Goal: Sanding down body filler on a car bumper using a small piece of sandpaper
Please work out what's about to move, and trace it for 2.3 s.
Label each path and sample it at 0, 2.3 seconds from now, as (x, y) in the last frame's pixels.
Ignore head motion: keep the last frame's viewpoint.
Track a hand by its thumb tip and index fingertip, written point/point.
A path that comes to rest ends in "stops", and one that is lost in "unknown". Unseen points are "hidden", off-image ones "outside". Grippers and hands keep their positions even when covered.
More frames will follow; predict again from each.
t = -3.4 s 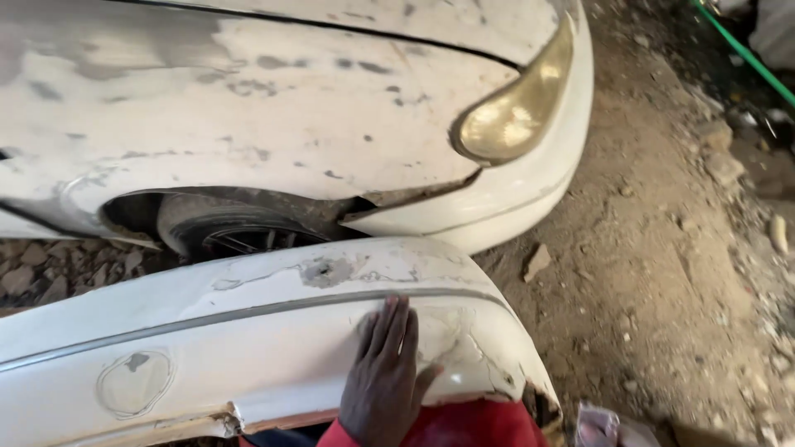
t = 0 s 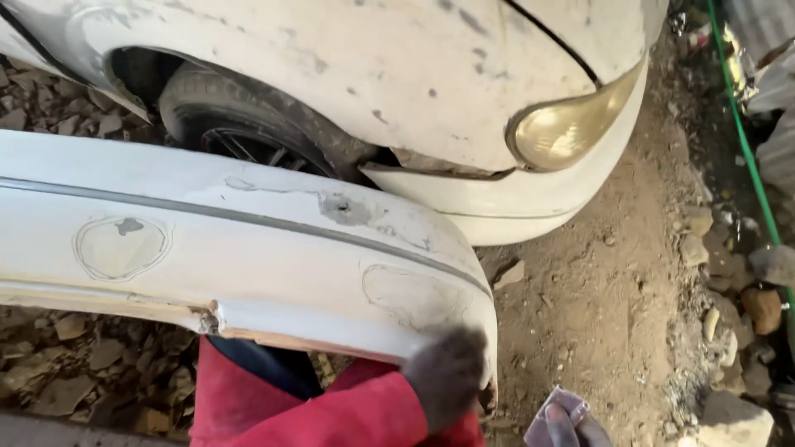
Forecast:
small piece of sandpaper: (555, 416) (553, 440)
left hand: (477, 389)/(480, 360) (438, 409)/(418, 407)
right hand: (558, 412)/(557, 400) (552, 435)/(560, 423)

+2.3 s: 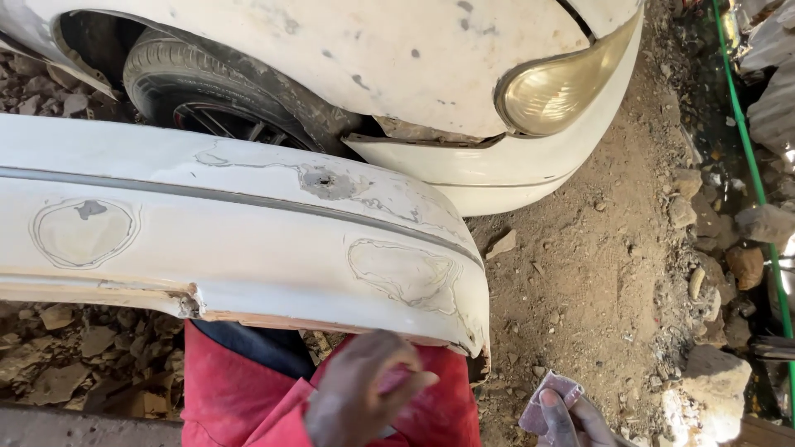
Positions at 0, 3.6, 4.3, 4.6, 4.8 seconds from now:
small piece of sandpaper: (549, 402) (535, 418) (380, 289) (357, 279) (389, 299)
left hand: (434, 378)/(414, 377) (151, 370)/(161, 369) (291, 233)/(261, 207) stops
right hand: (549, 398)/(556, 386) (531, 406)/(531, 401) (389, 294)/(381, 281) (365, 282)/(355, 271) (397, 301)/(391, 294)

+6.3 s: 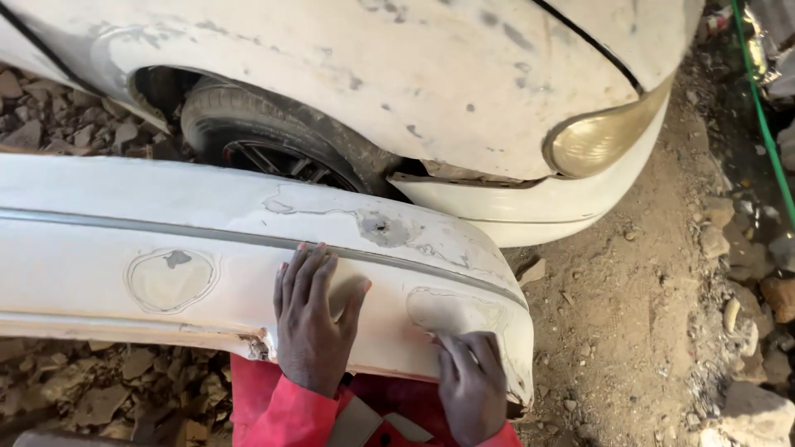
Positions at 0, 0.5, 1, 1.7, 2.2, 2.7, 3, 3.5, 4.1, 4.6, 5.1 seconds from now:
small piece of sandpaper: (436, 337) (405, 320) (408, 320) (465, 349) (482, 356) (475, 358) (493, 362) (495, 364) (482, 361) (503, 364) (515, 366)
right hand: (439, 343)/(438, 330) (409, 319)/(406, 317) (418, 323)/(415, 318) (461, 348)/(466, 342) (485, 355)/(486, 354) (469, 355)/(471, 353) (495, 360)/(496, 357) (496, 363)/(500, 359) (485, 359)/(486, 353) (506, 366)/(504, 359) (514, 362)/(517, 360)

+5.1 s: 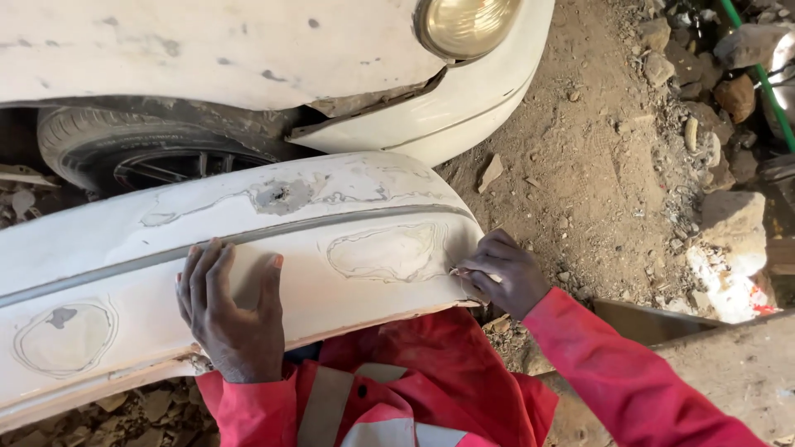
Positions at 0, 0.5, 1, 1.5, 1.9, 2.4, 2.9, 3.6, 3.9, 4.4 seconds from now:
small piece of sandpaper: (461, 272) (462, 273) (454, 261) (444, 248) (443, 250) (458, 262) (460, 259) (450, 250) (462, 267) (450, 252)
right hand: (459, 269)/(460, 266) (465, 272)/(466, 268) (456, 262)/(456, 260) (451, 246)/(454, 248) (448, 247)/(446, 247) (461, 262)/(460, 261) (455, 257)/(453, 254) (453, 254)/(456, 256) (459, 267)/(459, 262) (450, 251)/(451, 250)

